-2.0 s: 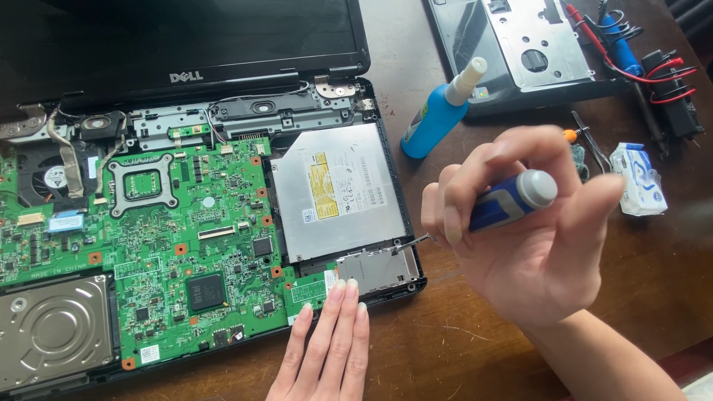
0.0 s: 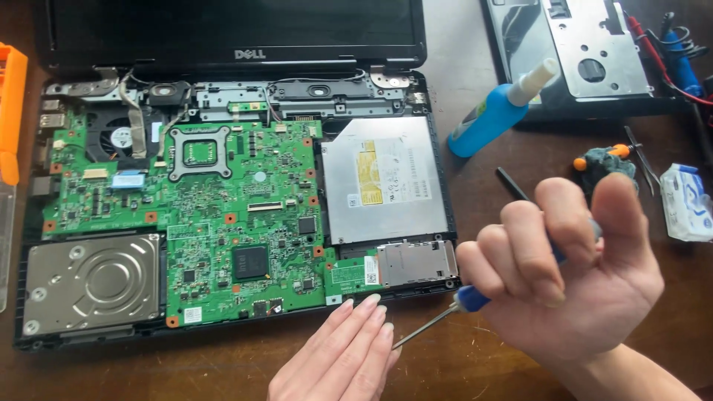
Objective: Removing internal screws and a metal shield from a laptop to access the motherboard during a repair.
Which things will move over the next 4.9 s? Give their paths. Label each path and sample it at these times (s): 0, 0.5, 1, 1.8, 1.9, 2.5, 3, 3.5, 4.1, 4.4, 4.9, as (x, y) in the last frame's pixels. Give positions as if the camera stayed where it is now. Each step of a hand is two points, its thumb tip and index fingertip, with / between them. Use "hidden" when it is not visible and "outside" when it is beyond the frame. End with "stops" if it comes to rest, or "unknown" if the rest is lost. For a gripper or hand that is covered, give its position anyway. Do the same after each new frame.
blue-handled screwdriver: (477, 295) hidden hidden (502, 247) (501, 247) (595, 278) (592, 251) (584, 250) (582, 233) (573, 246) (583, 252)
left hand: (401, 341)/(394, 331) (26, 297)/(23, 288) (110, 334)/(65, 287) (387, 352)/(397, 301) (389, 352)/(398, 301) (391, 351)/(400, 300) stops

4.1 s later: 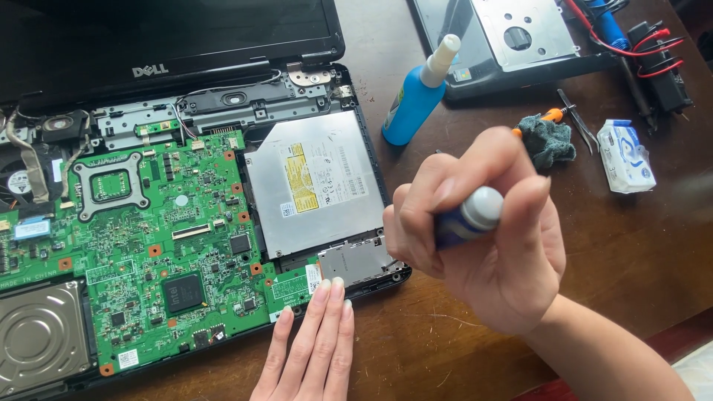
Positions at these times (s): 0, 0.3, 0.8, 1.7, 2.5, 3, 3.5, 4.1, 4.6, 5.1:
blue-handled screwdriver: (455, 224) (445, 240) (451, 246) (454, 237) (450, 264) (455, 241) (467, 252) (455, 237) (457, 243) (465, 252)
right hand: (533, 191)/(450, 213) (544, 209)/(440, 216) (545, 226)/(459, 224) (521, 223)/(451, 222) (536, 263)/(459, 239) (541, 212)/(459, 227) (550, 198)/(439, 251) (536, 212)/(465, 220) (558, 203)/(458, 234) (543, 193)/(449, 245)

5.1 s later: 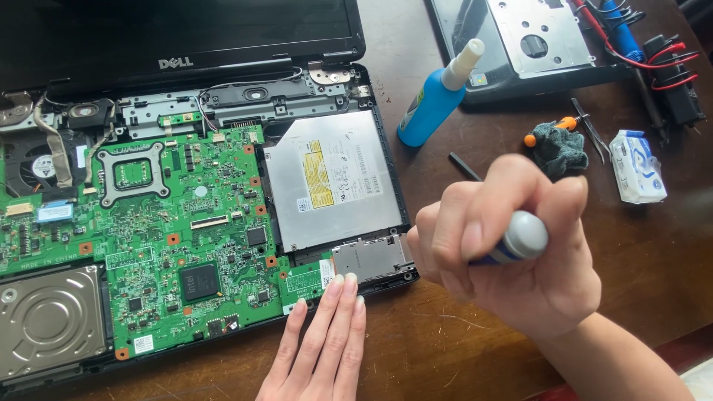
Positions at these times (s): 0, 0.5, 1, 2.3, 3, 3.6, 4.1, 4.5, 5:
blue-handled screwdriver: (499, 248) (500, 236) (500, 229) (488, 227) (494, 240) (492, 237) (493, 245) (493, 242) (523, 245)
right hand: (581, 194)/(482, 241) (605, 184)/(495, 235) (588, 187)/(512, 207) (595, 193)/(497, 216) (631, 215)/(495, 221) (593, 200)/(492, 230) (593, 203)/(487, 240) (587, 213)/(492, 232) (601, 190)/(486, 263)

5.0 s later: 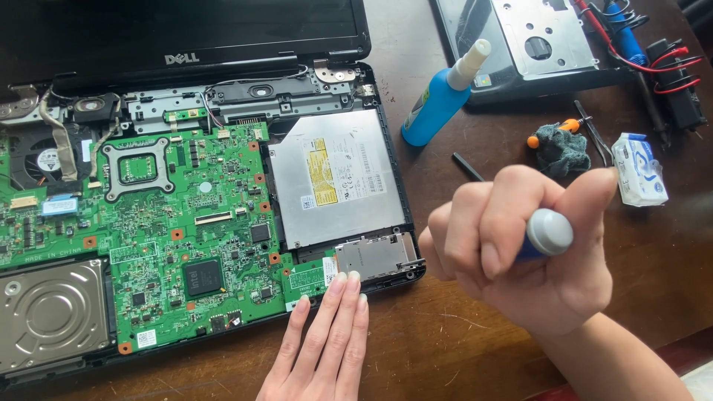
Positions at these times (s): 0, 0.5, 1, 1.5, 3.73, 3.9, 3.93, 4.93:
blue-handled screwdriver: (533, 243) (538, 249) (557, 241) (542, 235) (374, 261) (341, 276) (341, 276) (347, 270)
small green card reader board with metal shield: (348, 264) (348, 264) (348, 264) (348, 264) (323, 274) (317, 278) (317, 278) (305, 280)
left hand: (360, 348)/(367, 295) (359, 348)/(366, 295) (357, 349)/(366, 296) (355, 348)/(365, 296) outside outside/(145, 332) outside/(179, 331) (241, 389)/(257, 318)
right hand: (612, 188)/(495, 260) (629, 191)/(502, 256) (639, 181)/(529, 261) (686, 168)/(575, 251) (336, 291)/(330, 257) (312, 300)/(293, 263) (310, 300)/(292, 264) (325, 290)/(314, 260)

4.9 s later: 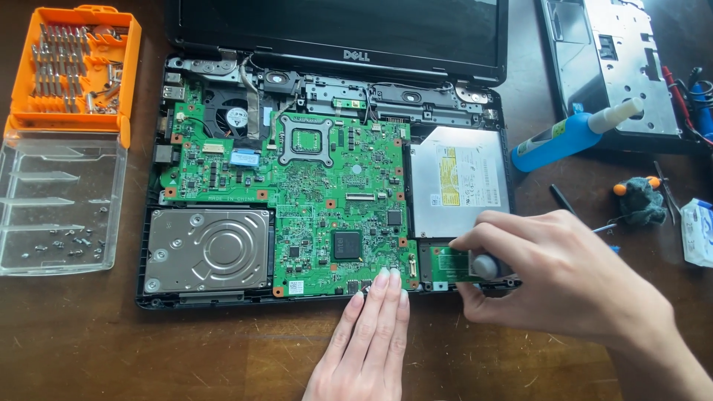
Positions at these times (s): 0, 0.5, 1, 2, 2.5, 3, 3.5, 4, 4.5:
blue-handled screwdriver: (492, 265) outside (664, 52) (573, 25) outside outside (436, 0) stops
small green card reader board with metal shield: (467, 265) outside (652, 94) (621, 84) stops
left hand: (398, 346)/(405, 290) (396, 319)/(403, 294) (386, 305)/(388, 283) (400, 320)/(407, 296) (404, 318)/(409, 293) stops
right hand: (461, 279)/(463, 251) (708, 88)/outside (615, 65)/(661, 66) (359, 294)/(377, 278) outside outside outside stops

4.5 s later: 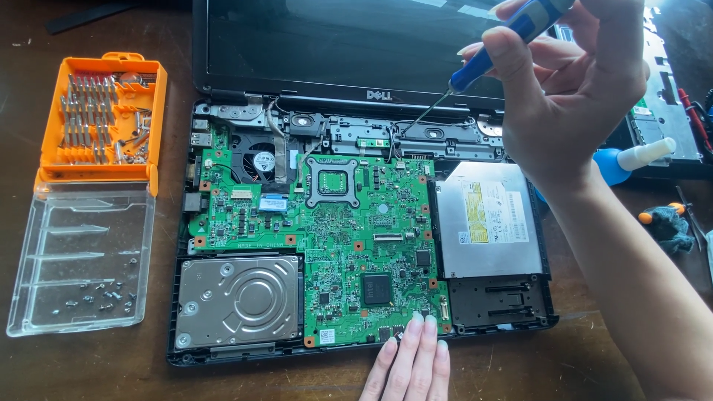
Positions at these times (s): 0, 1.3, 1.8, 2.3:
blue-handled screwdriver: (479, 65) hidden hidden (442, 57)

